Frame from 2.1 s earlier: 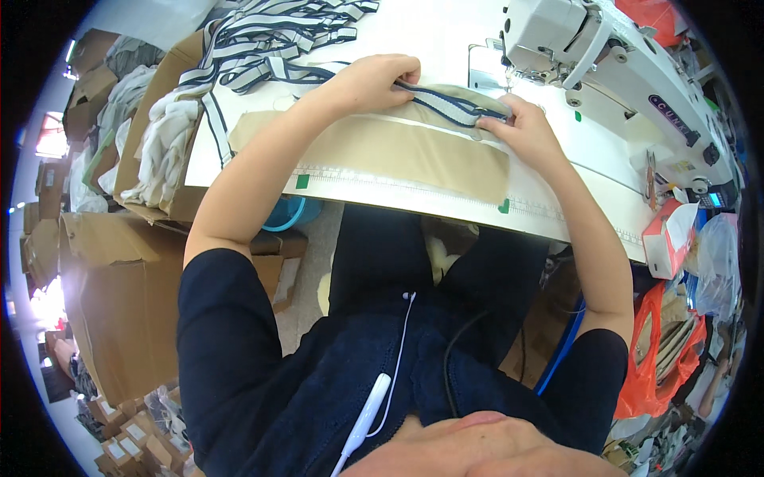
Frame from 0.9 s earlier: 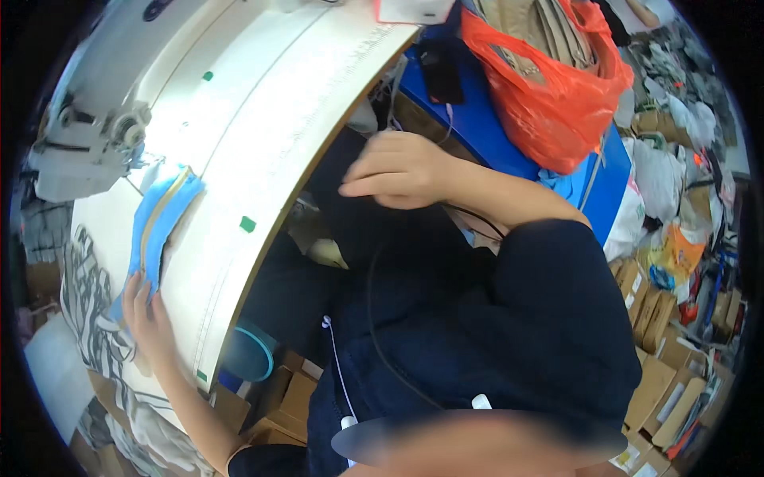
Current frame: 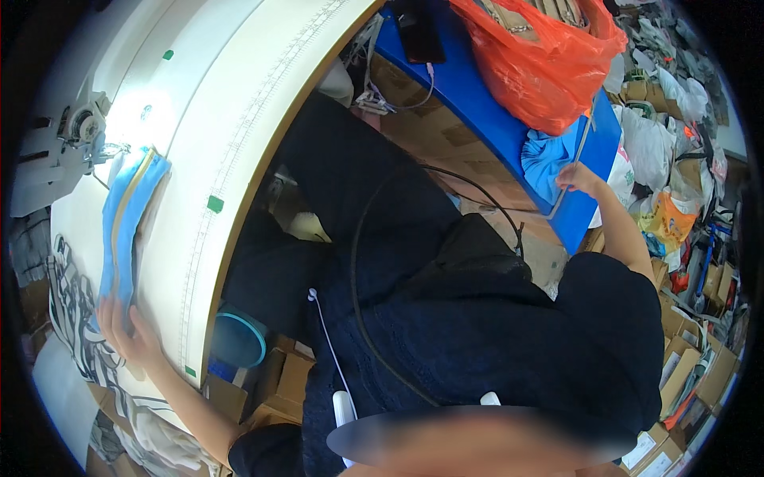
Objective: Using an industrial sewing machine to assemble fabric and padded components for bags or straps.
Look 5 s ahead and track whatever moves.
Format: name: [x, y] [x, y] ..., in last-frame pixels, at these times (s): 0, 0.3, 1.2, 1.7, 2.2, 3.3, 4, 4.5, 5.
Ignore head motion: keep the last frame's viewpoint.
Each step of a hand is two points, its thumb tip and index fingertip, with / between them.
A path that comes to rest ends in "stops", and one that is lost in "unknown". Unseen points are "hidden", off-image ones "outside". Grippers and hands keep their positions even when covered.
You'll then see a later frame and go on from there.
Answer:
blue zipper panel with striped strap: [121, 227] [120, 224] [89, 338] [89, 338] [89, 338] [89, 338] [89, 338] [74, 352] [73, 355]
plain blue fabric strip: [552, 161] [601, 124] [252, 225] [238, 258] [157, 242] [165, 237] [174, 246] [172, 242] [171, 239]
left hand: [123, 307]/[114, 298] [120, 302]/[114, 294] [232, 212]/[222, 192] [211, 250]/[207, 248] [112, 352]/[115, 361] [162, 179]/[139, 172] [154, 183]/[133, 178] [153, 180]/[145, 182] [154, 178]/[145, 175]
right hand: [557, 176]/[560, 177] [630, 109]/[625, 110] [220, 181]/[228, 190] [232, 197]/[227, 185] [176, 131]/[194, 119] [166, 153]/[162, 125] [159, 158]/[151, 137] [155, 161]/[139, 138] [154, 161]/[138, 143]

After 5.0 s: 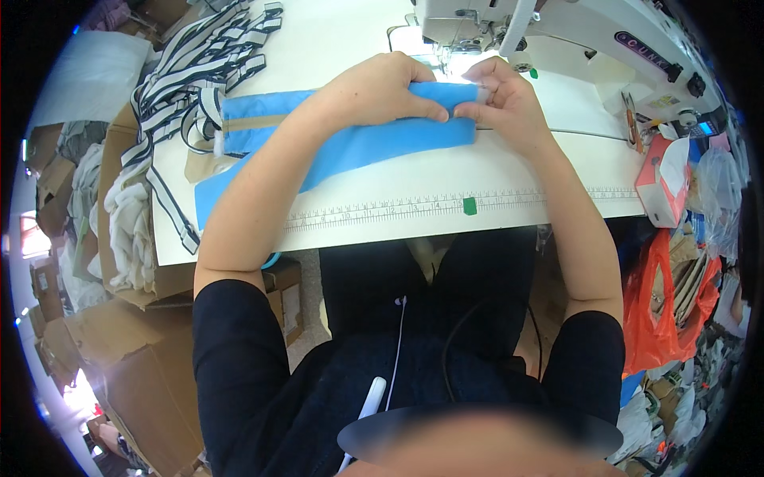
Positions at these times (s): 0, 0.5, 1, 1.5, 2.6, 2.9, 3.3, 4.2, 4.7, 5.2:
blue zipper panel with striped strap: [269, 116] [280, 113] [225, 126] [241, 116] [246, 118] [244, 120] [243, 121] [254, 113] [265, 95] [259, 84]
plain blue fabric strip: [352, 145] [353, 142] [338, 117] [342, 118] [344, 117] [344, 117] [344, 118] [343, 129] [307, 134] [308, 134]
beige fabric strip: [203, 165] [203, 165] [380, 131] [380, 134] [379, 134] [378, 135] [378, 136] [195, 172] [195, 167] [193, 166]
left hand: [441, 121]/[424, 100] [432, 116]/[417, 105] [403, 97]/[399, 86] [411, 97]/[404, 89] [422, 107]/[413, 95] [423, 107]/[413, 93] [421, 105]/[410, 89] [418, 104]/[402, 79] [431, 131]/[438, 105] [429, 138]/[435, 116]
right hand: [451, 111]/[457, 83] [447, 108]/[454, 82] [462, 133]/[439, 118] [463, 148]/[446, 127] [488, 137]/[462, 120] [484, 140]/[459, 122] [483, 139]/[459, 122] [480, 146]/[453, 123] [483, 153]/[456, 127] [483, 145]/[456, 121]

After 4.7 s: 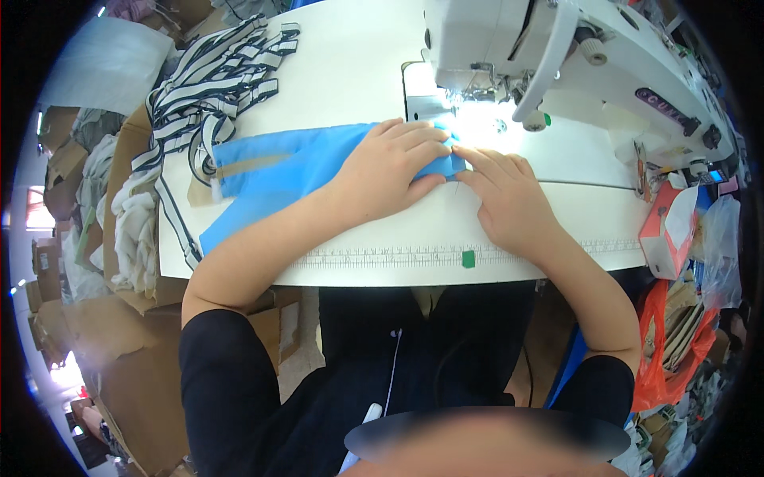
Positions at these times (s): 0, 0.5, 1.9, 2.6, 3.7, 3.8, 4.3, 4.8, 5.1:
blue zipper panel with striped strap: [263, 157] [258, 163] [267, 148] stops
plain blue fabric strip: [313, 169] [314, 169] [321, 160] [324, 155] [319, 155] [318, 156] [319, 153] stops
left hand: [437, 177]/[446, 150] [434, 183]/[442, 162] [453, 158]/[455, 145] [451, 155]/[452, 144] [443, 149]/[446, 140] [442, 149]/[446, 140] [447, 150]/[447, 139] [443, 142]/[442, 133] [446, 142]/[447, 134]
right hand: [488, 201]/[463, 173] [488, 193]/[463, 168] [496, 170]/[470, 138] [496, 167]/[469, 137] [504, 164]/[474, 146] [504, 166]/[474, 150] [504, 175]/[474, 154] stops

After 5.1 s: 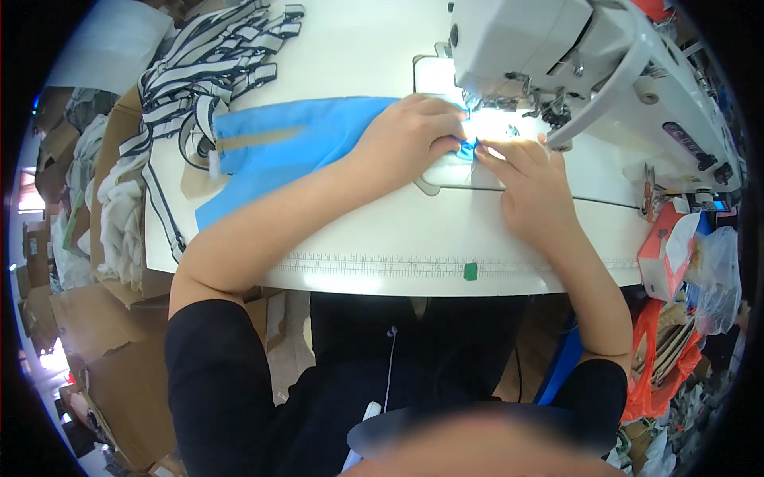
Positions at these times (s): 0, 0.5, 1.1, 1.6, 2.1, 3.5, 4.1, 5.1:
blue zipper panel with striped strap: [263, 135] [259, 127] [262, 129] [259, 127] [271, 114] [254, 142] [390, 174] [308, 227]
plain blue fabric strip: [320, 143] [314, 135] [318, 134] [317, 129] [309, 122] [284, 164] [296, 304] [360, 131]
beige fabric strip: [197, 182] [197, 182] [201, 182] [202, 182] [204, 178] [181, 194] [463, 106] [213, 101]
left hand: [454, 143]/[455, 135] [451, 127]/[453, 118] [442, 117]/[457, 111] [437, 118]/[455, 122] [430, 101]/[444, 102] [399, 148]/[402, 132] [420, 238]/[417, 175] unknown
right hand: [511, 184]/[484, 154] [517, 168]/[483, 137] [521, 148]/[486, 125] [515, 148]/[481, 135] [513, 143]/[481, 121] [480, 156]/[485, 131] [549, 159]/[576, 137] [358, 244]/[328, 134]

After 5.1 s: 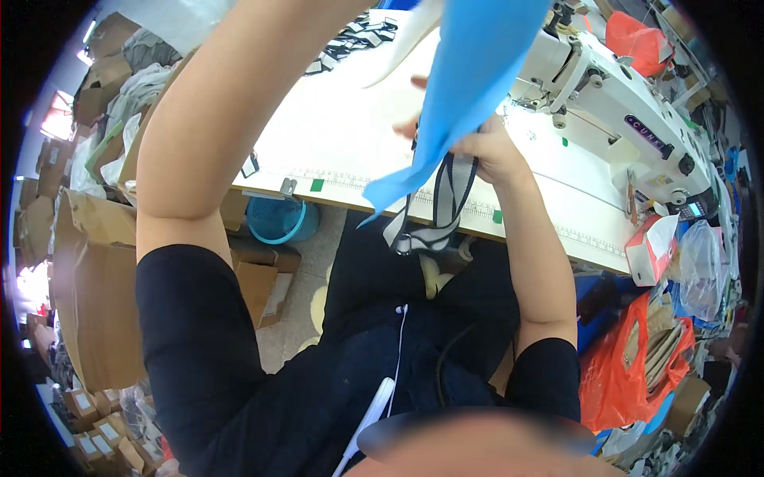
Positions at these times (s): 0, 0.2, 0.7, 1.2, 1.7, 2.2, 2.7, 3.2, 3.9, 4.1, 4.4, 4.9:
blue zipper panel with striped strap: [427, 119] [461, 74] [404, 125] [483, 78] [402, 138] [426, 150] [391, 128] [329, 95] [391, 143] [353, 130] [354, 128] [362, 135]
plain blue fabric strip: [472, 78] [375, 81] [267, 116] [364, 91] [286, 121] [261, 115] [261, 115] [261, 115] [269, 115] [248, 111] [254, 108] [260, 111]
beige fabric strip: [408, 38] [385, 68] [350, 118] [440, 192] [480, 183] [508, 177] [508, 177] [508, 177] [496, 168] [458, 147] [461, 142] [465, 144]
left hand: outside outside [357, 50]/[365, 52] outside [331, 99]/[338, 106] [431, 148]/[439, 128] [427, 96]/[443, 83] [316, 33]/[341, 23] [437, 142]/[436, 132] [385, 122]/[389, 116] [371, 116]/[379, 112] [392, 134]/[395, 126]
right hand: [441, 152]/[423, 98] [484, 210]/[455, 150] [567, 210]/[558, 152] [463, 156]/[451, 91] [526, 185]/[519, 144] [564, 258]/[571, 188] [579, 140]/[567, 99] [456, 116]/[453, 83] [520, 209]/[522, 185] [484, 191]/[486, 169] [479, 185]/[482, 166] [515, 162]/[512, 150]

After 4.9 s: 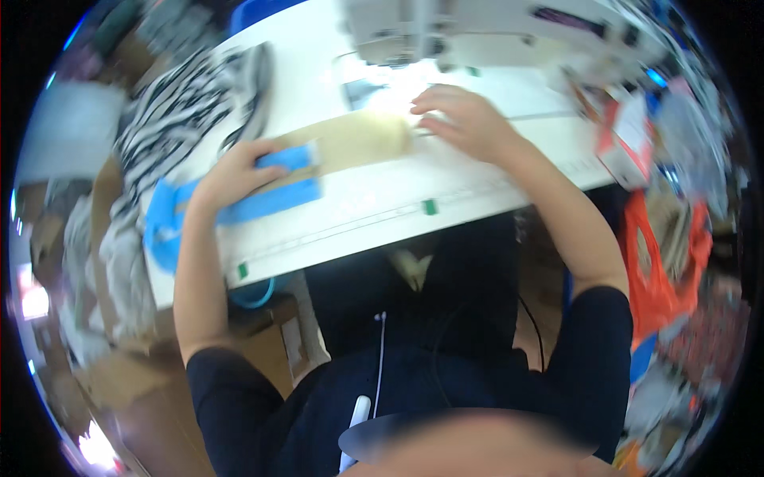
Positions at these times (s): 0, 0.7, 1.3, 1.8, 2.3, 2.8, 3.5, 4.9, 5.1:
blue zipper panel with striped strap: [253, 193] [247, 205] [265, 145] [272, 132] [311, 160] [314, 156] [312, 145] [318, 147] [355, 152]
plain blue fabric strip: [164, 221] [156, 224] [151, 236] [147, 234] [171, 222] stops
beige fabric strip: [356, 140] [341, 144] [321, 161] [322, 155] [338, 175] [342, 169] [330, 160] [329, 162] [347, 165]
left hand: [280, 174]/[281, 160] [283, 182]/[281, 171] [312, 108]/[307, 109] [318, 92]/[322, 87] [365, 128]/[358, 119] [368, 131]/[360, 114] [364, 129]/[353, 120] [370, 131]/[355, 116] [367, 125]/[359, 104]
right hand: [421, 127]/[411, 115] [411, 150]/[400, 125] [403, 152]/[387, 113] [402, 151]/[379, 135] [407, 151]/[399, 113] [415, 147]/[402, 101] [437, 135]/[404, 141] [430, 148]/[400, 149] [444, 151]/[403, 151]

